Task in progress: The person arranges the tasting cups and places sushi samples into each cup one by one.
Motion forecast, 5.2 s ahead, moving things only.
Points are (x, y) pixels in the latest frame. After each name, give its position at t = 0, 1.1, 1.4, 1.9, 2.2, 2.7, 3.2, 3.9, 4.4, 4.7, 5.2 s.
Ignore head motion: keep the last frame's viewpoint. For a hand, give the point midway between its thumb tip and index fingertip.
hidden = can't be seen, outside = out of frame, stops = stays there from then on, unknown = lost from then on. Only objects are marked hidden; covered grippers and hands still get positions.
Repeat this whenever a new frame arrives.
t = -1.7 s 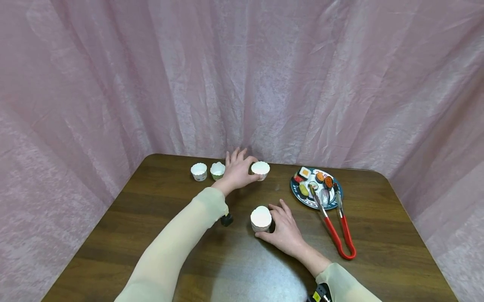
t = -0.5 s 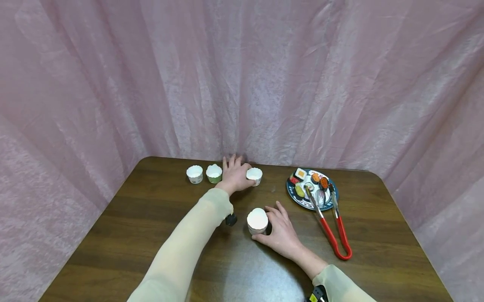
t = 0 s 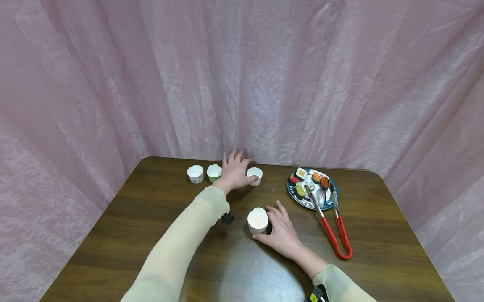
left hand: (252, 167) (250, 178) (252, 197) (257, 216) stops

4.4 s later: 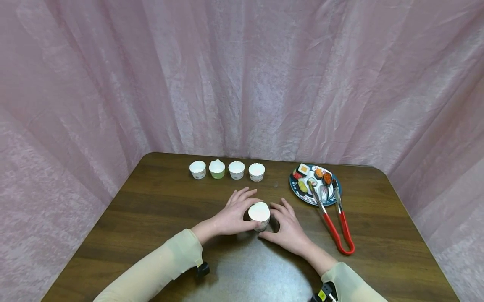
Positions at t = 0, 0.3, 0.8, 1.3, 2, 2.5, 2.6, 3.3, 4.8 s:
peach paper cup: (259, 215) (259, 215) (259, 215) (259, 214) (258, 215) (255, 206) (254, 205) (216, 184) (190, 187)
left hand: (259, 212) (259, 212) (260, 213) (260, 213) (259, 214) (255, 205) (254, 204) (216, 184) (190, 186)

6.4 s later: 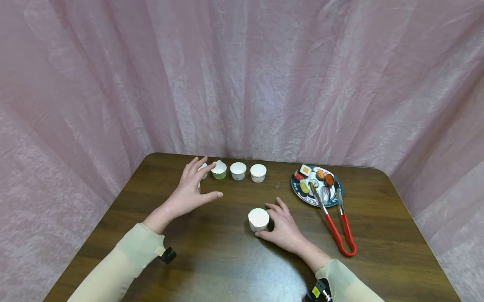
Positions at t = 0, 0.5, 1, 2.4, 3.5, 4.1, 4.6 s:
green patterned paper cup: (259, 219) (259, 219) (259, 219) hidden (257, 218) (255, 211) (240, 195)
left hand: (217, 179) (240, 203) (253, 213) unknown

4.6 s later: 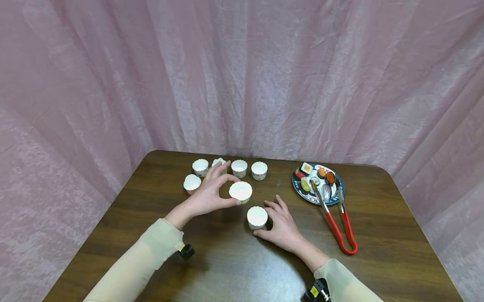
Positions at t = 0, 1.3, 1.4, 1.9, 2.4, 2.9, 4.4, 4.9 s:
green patterned paper cup: (240, 193) (217, 186) stops
left hand: (238, 192) (214, 186) (214, 186) (213, 186) (214, 179) (225, 178) (256, 216) (255, 216)

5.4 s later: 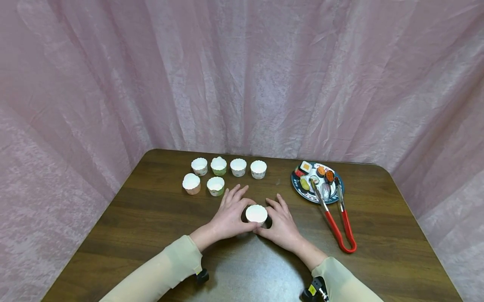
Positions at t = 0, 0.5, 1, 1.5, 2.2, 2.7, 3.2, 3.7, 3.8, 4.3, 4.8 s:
white paper cup with pink pattern: (256, 216) (256, 207) (244, 191) (237, 179) (238, 182) (238, 185) stops
left hand: (255, 214) (254, 206) (242, 189) (235, 177) (237, 179) (238, 183) (237, 184) (237, 185) (237, 185) (236, 181) (231, 177)

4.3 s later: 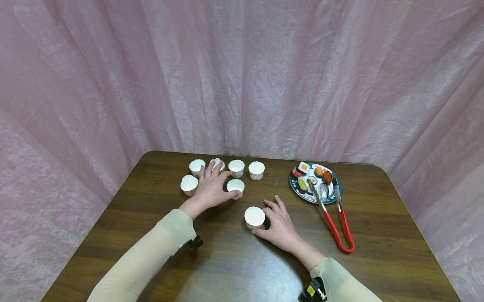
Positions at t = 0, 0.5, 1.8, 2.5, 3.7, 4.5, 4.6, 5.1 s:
white patterned paper cup: (255, 218) (255, 218) (262, 203) (261, 187) (259, 191) stops
left hand: (234, 182) (229, 178) (227, 220) (224, 224) (225, 226) (225, 226) (225, 225) (230, 219)
right hand: (254, 222) (254, 222) (259, 208) (260, 192) (258, 194) (261, 196) (264, 200) (294, 206)

